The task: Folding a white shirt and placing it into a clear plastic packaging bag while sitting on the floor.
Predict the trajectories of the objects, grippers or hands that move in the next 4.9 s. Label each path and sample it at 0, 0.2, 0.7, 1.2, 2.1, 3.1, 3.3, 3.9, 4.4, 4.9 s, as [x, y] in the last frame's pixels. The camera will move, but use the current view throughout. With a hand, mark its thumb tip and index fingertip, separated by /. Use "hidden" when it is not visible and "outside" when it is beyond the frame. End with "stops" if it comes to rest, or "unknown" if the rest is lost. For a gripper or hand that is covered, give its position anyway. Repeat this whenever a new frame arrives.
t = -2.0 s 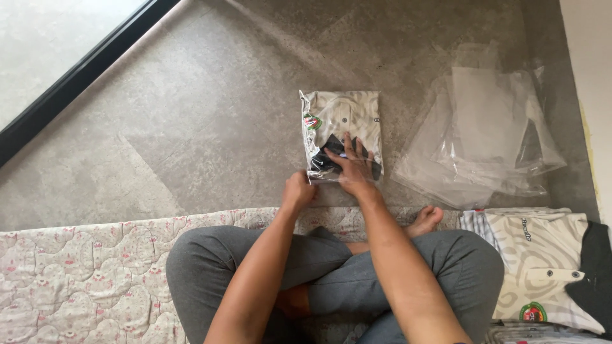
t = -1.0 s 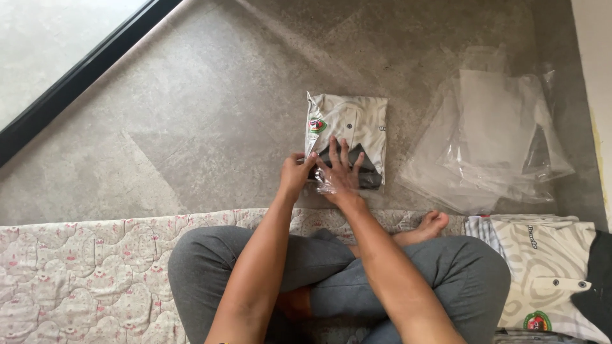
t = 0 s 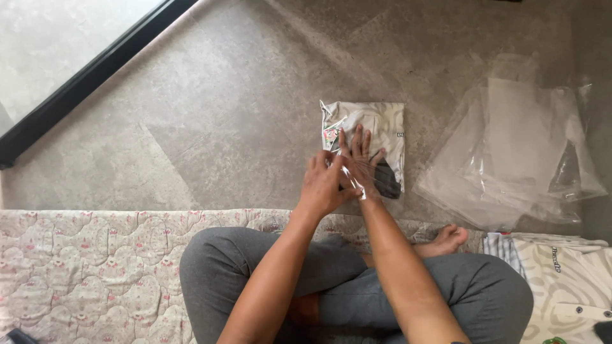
folded white patterned polo shirt: [363, 147] [362, 147] [358, 148] [355, 147] [353, 147] [357, 148] [358, 154] [360, 166] stops
clear plastic packaging bag: [362, 150] [361, 150] [354, 148] [349, 144] [347, 144] [356, 152] [356, 157] [359, 168] stops
left hand: [358, 194]/[345, 165] [352, 205]/[353, 187] [361, 189]/[357, 188] [362, 189]/[358, 190] [358, 191]/[354, 189] [321, 147]/[314, 145] [321, 151]/[315, 146] [327, 149]/[320, 149] [328, 158]/[321, 149] [331, 170]/[320, 160]
right hand: [334, 155]/[340, 130] [329, 155]/[338, 129] [328, 143]/[329, 123] [321, 132]/[320, 120] [319, 135]/[312, 120] [321, 143]/[319, 116] [326, 142]/[326, 118] [337, 180]/[343, 167] [342, 189]/[343, 158] [334, 186]/[347, 159]

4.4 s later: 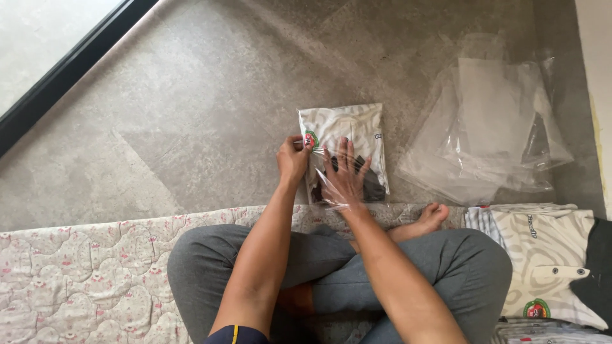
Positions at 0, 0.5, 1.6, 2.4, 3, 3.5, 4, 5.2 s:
folded white patterned polo shirt: [344, 153] [343, 151] [342, 148] [344, 146] [348, 143] [345, 138] [348, 135] [348, 144]
clear plastic packaging bag: [343, 156] [342, 154] [341, 151] [345, 150] [350, 144] [349, 133] [351, 129] [347, 146]
left hand: [309, 148]/[302, 140] [314, 160]/[302, 151] [307, 153]/[296, 144] [349, 168]/[335, 145] [371, 198]/[361, 176] [378, 162]/[371, 160] [374, 161]/[368, 160] [371, 173]/[364, 173]
right hand: [326, 178]/[324, 146] [317, 175]/[328, 147] [307, 179]/[308, 160] [342, 165]/[364, 141] [341, 143]/[361, 122] [342, 128]/[354, 110] [341, 120]/[369, 101] [329, 155]/[332, 129]

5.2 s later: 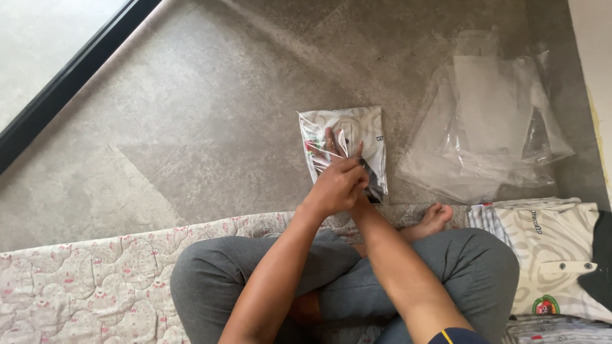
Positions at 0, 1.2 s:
left hand: [369, 181]/[362, 181] [355, 189]/[349, 187]

